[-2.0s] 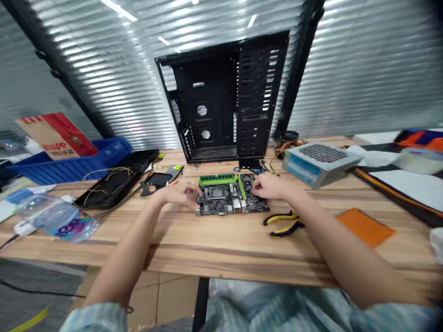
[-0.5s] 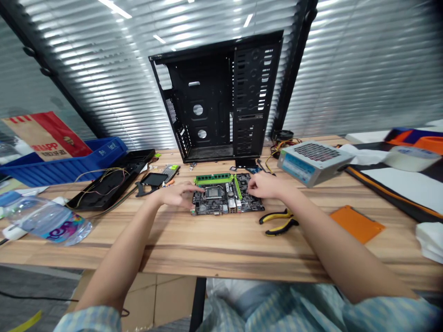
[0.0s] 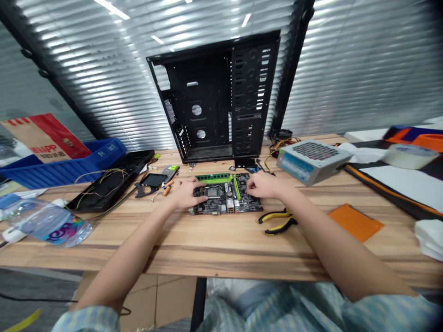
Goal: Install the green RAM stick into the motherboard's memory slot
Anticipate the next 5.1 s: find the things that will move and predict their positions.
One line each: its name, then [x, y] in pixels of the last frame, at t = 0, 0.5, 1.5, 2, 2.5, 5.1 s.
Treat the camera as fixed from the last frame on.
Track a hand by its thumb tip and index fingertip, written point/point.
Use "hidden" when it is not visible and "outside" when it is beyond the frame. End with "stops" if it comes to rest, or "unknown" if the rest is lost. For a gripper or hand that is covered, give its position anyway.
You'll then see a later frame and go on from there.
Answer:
left hand: [208, 198]/[206, 186] [208, 197]/[207, 188] [208, 198]/[207, 187] [208, 198]/[207, 190] [208, 197]/[207, 190] [199, 188]/[203, 175]

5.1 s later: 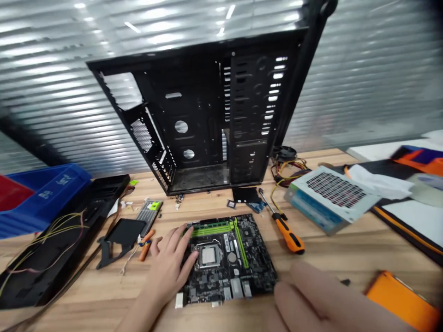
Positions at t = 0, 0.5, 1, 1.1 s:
left hand: [193, 250]/[196, 227] [190, 245]/[193, 222] [186, 240]/[185, 221] [185, 239]/[185, 223]

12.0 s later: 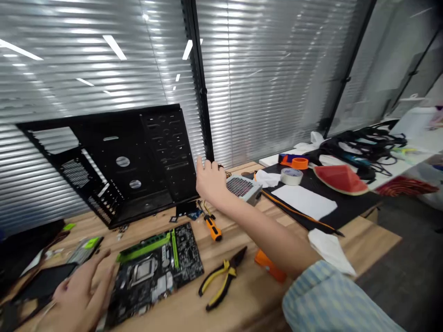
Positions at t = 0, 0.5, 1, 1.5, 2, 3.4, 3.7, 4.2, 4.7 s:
right hand: [201, 174]/[201, 156] [167, 225]/[173, 202] [166, 249]/[167, 227] [171, 249]/[169, 229] [177, 249]/[169, 238] [171, 255]/[172, 254] [164, 253]/[167, 254] [97, 210]/[72, 194] [143, 233]/[139, 207]

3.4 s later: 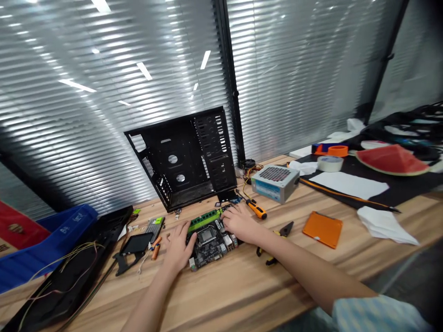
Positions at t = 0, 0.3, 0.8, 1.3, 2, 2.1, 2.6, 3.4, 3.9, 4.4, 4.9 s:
right hand: [226, 226]/[225, 227] [222, 223]/[223, 224] [173, 188]/[159, 176] [206, 205]/[200, 186] [232, 248]/[229, 236] [232, 247]/[227, 234] [233, 248]/[227, 236] [236, 247]/[232, 236] stops

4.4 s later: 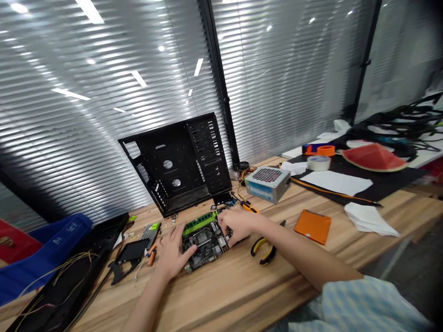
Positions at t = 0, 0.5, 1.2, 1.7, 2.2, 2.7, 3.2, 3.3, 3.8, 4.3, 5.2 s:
right hand: [231, 249]/[229, 239] [231, 248]/[229, 239] [230, 233]/[227, 225] [230, 242]/[227, 231] [232, 239]/[226, 226] [236, 228]/[232, 225] [240, 235]/[235, 233] [240, 235]/[236, 233] [239, 234]/[235, 234] [239, 234]/[236, 234] [243, 221]/[239, 222]

